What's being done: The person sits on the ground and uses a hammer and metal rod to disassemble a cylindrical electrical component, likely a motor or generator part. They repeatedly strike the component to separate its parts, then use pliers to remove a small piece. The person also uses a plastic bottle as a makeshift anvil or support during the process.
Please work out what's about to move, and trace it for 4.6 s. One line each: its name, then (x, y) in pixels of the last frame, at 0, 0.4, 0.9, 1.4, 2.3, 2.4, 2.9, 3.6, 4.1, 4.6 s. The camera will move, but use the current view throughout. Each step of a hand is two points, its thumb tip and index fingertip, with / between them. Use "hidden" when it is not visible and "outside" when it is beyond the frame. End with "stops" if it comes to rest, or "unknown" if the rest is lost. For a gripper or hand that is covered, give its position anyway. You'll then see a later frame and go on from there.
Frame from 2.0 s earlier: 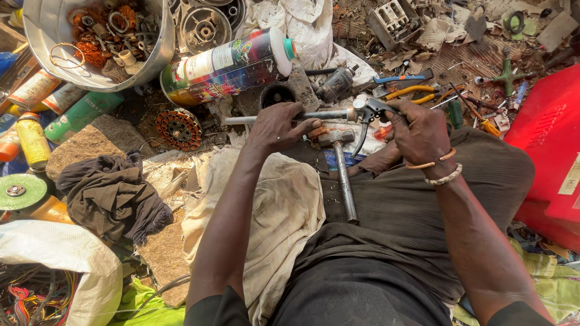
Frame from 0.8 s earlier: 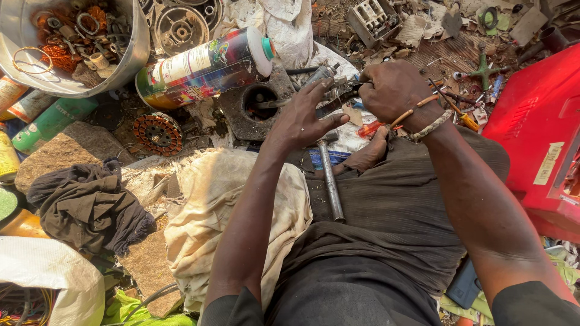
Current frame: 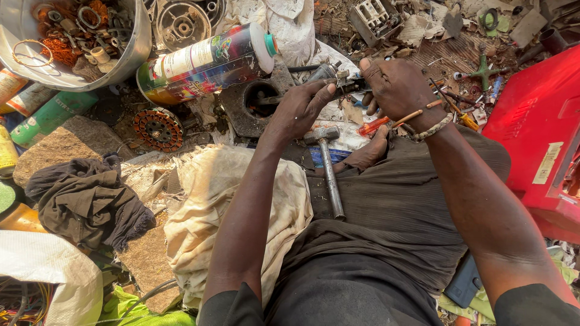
metal valve with black lever handles: (349, 86) (344, 83) (334, 88) (306, 59) (300, 47) (299, 46) (272, 39) (243, 45) (227, 55) (223, 65)
long grey tube: (276, 100) (277, 98) (267, 102) (278, 89) hidden hidden hidden (245, 97) (240, 100) (245, 94)
left hand: (333, 87)/(332, 89) (336, 93)/(334, 80) (314, 87)/(319, 84) (272, 64)/(289, 58) (300, 84)/(289, 65) (297, 82)/(289, 66) (259, 46)/(268, 30) (225, 42)/(242, 28) (219, 33)/(234, 22) (208, 36)/(226, 45)
right hand: (360, 63)/(368, 93) (330, 94)/(357, 80) (339, 100)/(349, 72) (316, 62)/(319, 39) (300, 53)/(312, 38) (303, 52)/(311, 38) (279, 63)/(275, 57) (257, 81)/(262, 60) (247, 84)/(248, 64) (248, 89)/(247, 67)

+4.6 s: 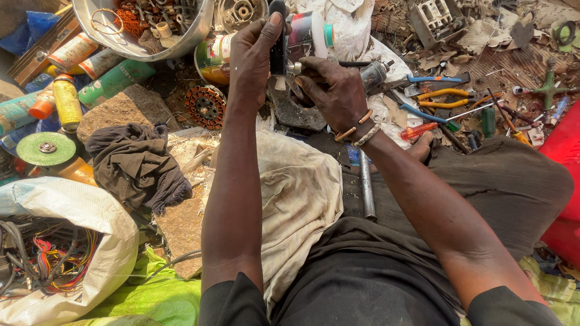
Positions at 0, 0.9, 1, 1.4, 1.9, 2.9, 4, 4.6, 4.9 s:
metal valve with black lever handles: (280, 50) (323, 31) (320, 31) (299, 41) (311, 52) (315, 53) (314, 54) (261, 55) (251, 59)
long grey tube: (297, 81) (305, 73) (302, 73) (298, 79) (300, 84) (304, 85) (309, 86) (296, 81) (291, 83)
small metal pin: hidden hidden hidden (319, 61) (323, 66) (332, 63) (332, 73) hidden hidden
left hand: (273, 19)/(286, 30) (317, 8)/(304, 23) (312, 9)/(303, 19) (287, 23)/(282, 27) (300, 61)/(302, 27) (312, 70)/(306, 38) (308, 72)/(306, 34) (259, 76)/(259, 47) (244, 75)/(242, 51)
right hand: (300, 76)/(302, 54) (339, 50)/(340, 24) (334, 52)/(338, 25) (317, 68)/(322, 60) (317, 71)/(327, 80) (334, 56)/(337, 56) (353, 66)/(346, 69) (535, 41)/(534, 30) (311, 109)/(315, 83)

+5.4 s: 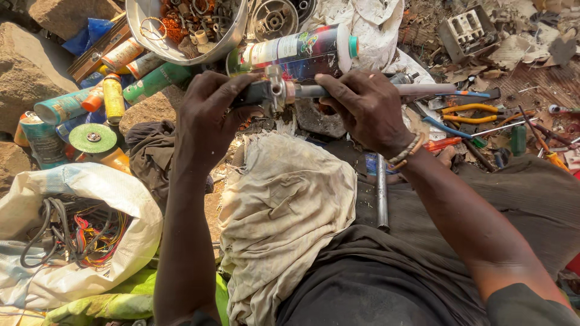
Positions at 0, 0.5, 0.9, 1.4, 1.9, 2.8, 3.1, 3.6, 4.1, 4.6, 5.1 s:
metal valve with black lever handles: (268, 91) (323, 105) (336, 111) (336, 100) (406, 16) (365, 101) (362, 99) (358, 87) (359, 99) stops
long grey tube: (376, 90) (444, 125) (452, 144) (448, 135) (387, 97) (293, 120) stops
steel-handled hammer: (382, 179) (382, 179) (382, 179) (382, 179) (382, 179) (383, 173) (395, 159) (378, 115) (466, 78) (458, 62) (419, 95)
left hand: (257, 114)/(248, 79) (310, 127)/(310, 89) (325, 128)/(322, 89) (320, 107)/(310, 73) (388, 126)/(379, 112) (312, 118)/(298, 120) (314, 117)/(302, 117) (315, 115)/(301, 114) (317, 117)/(301, 119) stops
right hand: (331, 105)/(326, 84) (381, 128)/(375, 104) (390, 138)/(385, 113) (390, 130)/(389, 106) (392, 76)/(384, 70) (376, 169)/(377, 172) (384, 167)/(397, 150) (378, 139)/(390, 108) (414, 103)/(420, 104) (436, 94)/(441, 98) (412, 112)/(418, 123)

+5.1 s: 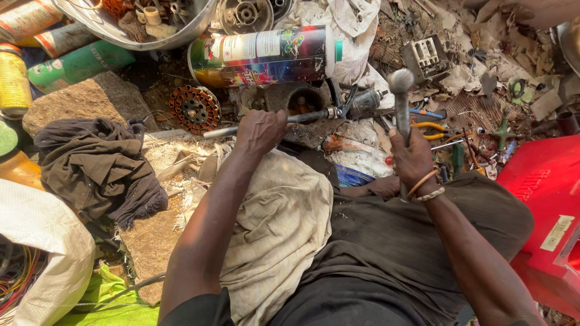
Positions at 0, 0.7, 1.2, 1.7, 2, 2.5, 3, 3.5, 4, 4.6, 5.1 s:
metal valve with black lever handles: (339, 107) (342, 111) (345, 121) (345, 113) (346, 115) (344, 122) (337, 118) (344, 119) (360, 127) (358, 126) (345, 127)
long grey tube: (265, 124) (266, 125) (269, 133) (269, 123) (269, 125) (269, 134) (264, 126) (269, 123) (277, 128) (294, 133) (300, 114)
steel-handled hammer: (402, 118) (421, 101) (375, 141) (377, 128) (457, 110) (387, 139) (362, 131) (362, 176) (359, 195) stops
left hand: (292, 126)/(275, 126) (290, 126)/(275, 127) (290, 123)/(275, 124) (291, 127)/(277, 125) (288, 124)/(277, 124) (284, 123)/(275, 126) (287, 125)/(274, 124) (295, 127)/(280, 123) (306, 133)/(289, 128) (320, 128)/(302, 133) (326, 115)/(301, 116)
right hand: (394, 133)/(397, 144) (402, 129)/(406, 133) (364, 159)/(373, 160) (367, 145)/(370, 135) (421, 135)/(429, 139) (368, 149)/(377, 150) (358, 158)/(361, 153) (355, 188)/(367, 178) (350, 143)/(372, 125) (346, 125)/(355, 141) (348, 131)/(347, 141)

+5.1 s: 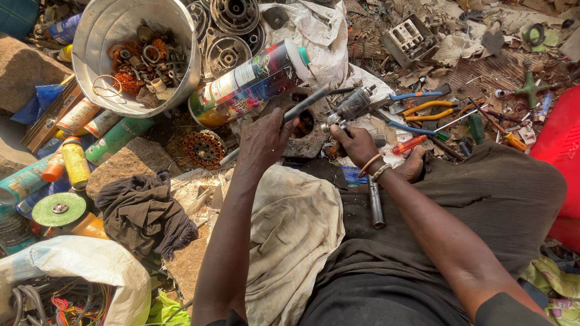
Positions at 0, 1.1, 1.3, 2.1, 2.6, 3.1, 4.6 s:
metal valve with black lever handles: (333, 123) (332, 156) (332, 156) (332, 156) (332, 156) (334, 151) (371, 152)
long grey tube: (275, 126) (363, 32) (339, 29) hidden hidden hidden hidden
left hand: (298, 120)/(278, 127) (295, 81)/(281, 25) (295, 81)/(281, 28) (384, 104)/(379, 86) (253, 164)/(265, 149) (273, 198)/(270, 184) (367, 167)/(355, 141)
right hand: (333, 127)/(339, 136) (407, 14)/(411, 14) (362, 8)/(360, 7) (374, 96)/(351, 97) (367, 129)/(380, 110) (353, 150)/(348, 148) (388, 156)/(392, 135)

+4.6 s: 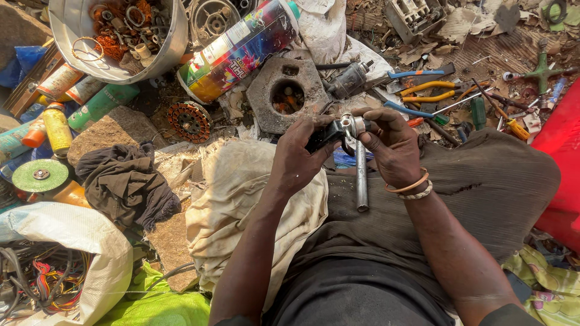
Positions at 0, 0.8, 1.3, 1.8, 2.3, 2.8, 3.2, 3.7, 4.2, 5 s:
metal valve with black lever handles: (341, 129) (330, 135) (308, 109) (306, 76) (291, 68) (295, 69) (297, 66) (298, 70) stops
left hand: (341, 146)/(331, 119) (316, 145)/(313, 142) (288, 107)/(294, 100) (290, 95)/(286, 84) (298, 98)/(285, 92) (302, 102)/(284, 84) (305, 98)/(294, 86) (283, 89)/(278, 60) (287, 79)/(283, 65) (229, 114)/(232, 117)
right hand: (363, 136)/(369, 115) (342, 134)/(343, 123) (316, 117)/(320, 108) (317, 73)/(315, 63) (287, 71)/(287, 53) (295, 75)/(301, 54) (302, 40)/(303, 34) (316, 70)/(308, 68) (319, 72)/(304, 64) (352, 167)/(366, 145)

